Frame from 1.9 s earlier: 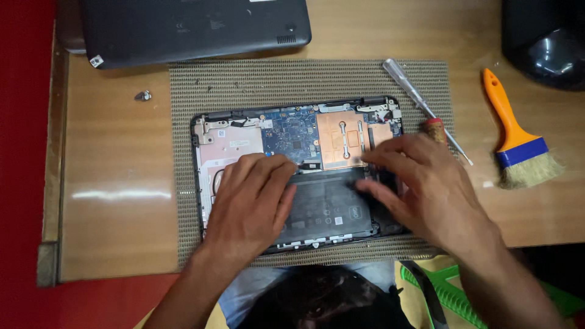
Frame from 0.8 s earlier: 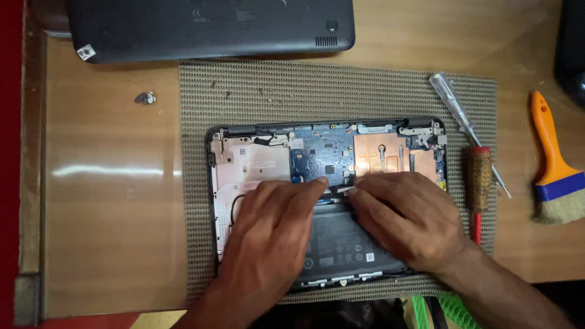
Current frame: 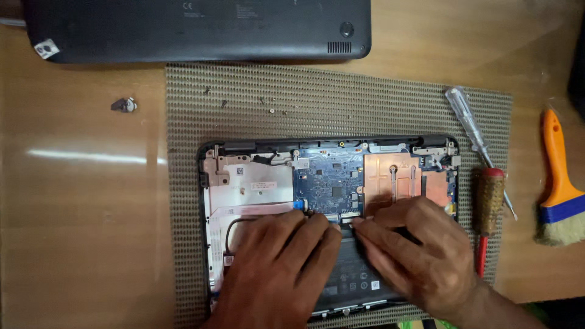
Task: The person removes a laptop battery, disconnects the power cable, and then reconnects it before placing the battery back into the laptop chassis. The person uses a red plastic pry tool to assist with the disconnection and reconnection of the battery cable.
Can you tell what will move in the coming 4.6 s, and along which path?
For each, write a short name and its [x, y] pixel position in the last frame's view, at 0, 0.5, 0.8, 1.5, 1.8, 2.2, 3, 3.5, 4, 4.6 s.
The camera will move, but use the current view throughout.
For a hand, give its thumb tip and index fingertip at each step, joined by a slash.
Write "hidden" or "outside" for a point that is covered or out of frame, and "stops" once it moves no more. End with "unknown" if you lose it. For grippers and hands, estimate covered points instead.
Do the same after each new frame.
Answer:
battery cable with white connector: [347, 222] [347, 221] [347, 221] [351, 224] [348, 220] [339, 219] [342, 217] [337, 219] [327, 221] [322, 221]
left hand: [329, 252]/[334, 231] [329, 244]/[333, 229] [331, 243]/[334, 228] [361, 257]/[343, 229] [363, 259]/[343, 230] [359, 261]/[337, 232] [351, 259]/[334, 232] [349, 257]/[330, 237] [259, 254]/[293, 224] [294, 254]/[314, 231]
right hand: [361, 239]/[358, 222] [359, 228]/[358, 217] [354, 226]/[362, 219] [363, 238]/[362, 220] [363, 226]/[362, 210] [349, 218]/[353, 217] [359, 216]/[351, 211] [351, 214]/[358, 217] [350, 228]/[335, 213] [352, 246]/[331, 223]

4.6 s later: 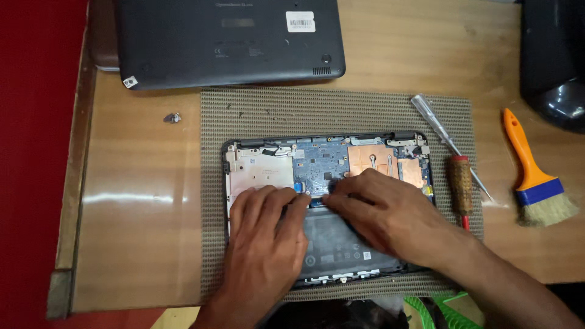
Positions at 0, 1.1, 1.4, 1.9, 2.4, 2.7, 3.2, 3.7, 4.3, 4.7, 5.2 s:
red screwdriver with brown wrapped handle: [462, 201] [462, 201] [462, 201] [462, 201] [493, 182] [475, 105] [431, 111] [350, 83] [339, 84] [374, 94] [378, 160]
battery cable with white connector: [318, 202] [334, 199] stops
small silver screw: hidden hidden hidden hidden hidden hidden hidden [276, 116] [270, 117] [281, 136] [288, 197]
left hand: [295, 220]/[307, 197] [392, 297]/[387, 268] [392, 299]/[385, 267] [381, 297]/[373, 264] [376, 311]/[377, 285] [220, 106]/[250, 101] [237, 117]/[267, 106] [216, 107]/[241, 97] [219, 100]/[227, 106] [229, 103]/[246, 102] [267, 148]/[256, 130]
right hand: [340, 215]/[323, 197] [496, 240]/[493, 232] [492, 227]/[495, 208] [510, 191]/[502, 192] [488, 181]/[492, 168] [467, 116]/[478, 89] [424, 121]/[444, 96] [345, 92]/[353, 68] [333, 94]/[341, 70] [365, 94]/[373, 79] [375, 164]/[385, 138]

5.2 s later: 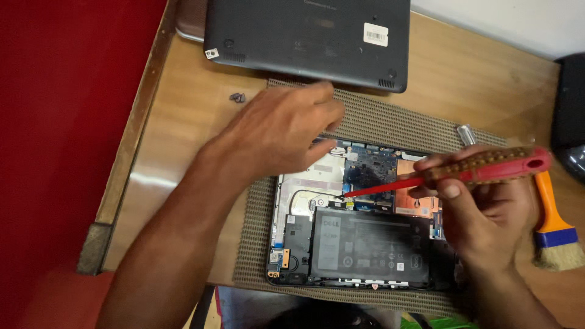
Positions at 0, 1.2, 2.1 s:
red screwdriver with brown wrapped handle: [448, 176] [442, 187] [472, 172]
small silver screw: [336, 197] [340, 205] [350, 198]
left hand: [332, 146]/[326, 126] [305, 190]/[306, 181] [311, 200]/[304, 178]
right hand: [447, 180]/[456, 158] [459, 193]/[467, 169] [478, 174]/[480, 153]

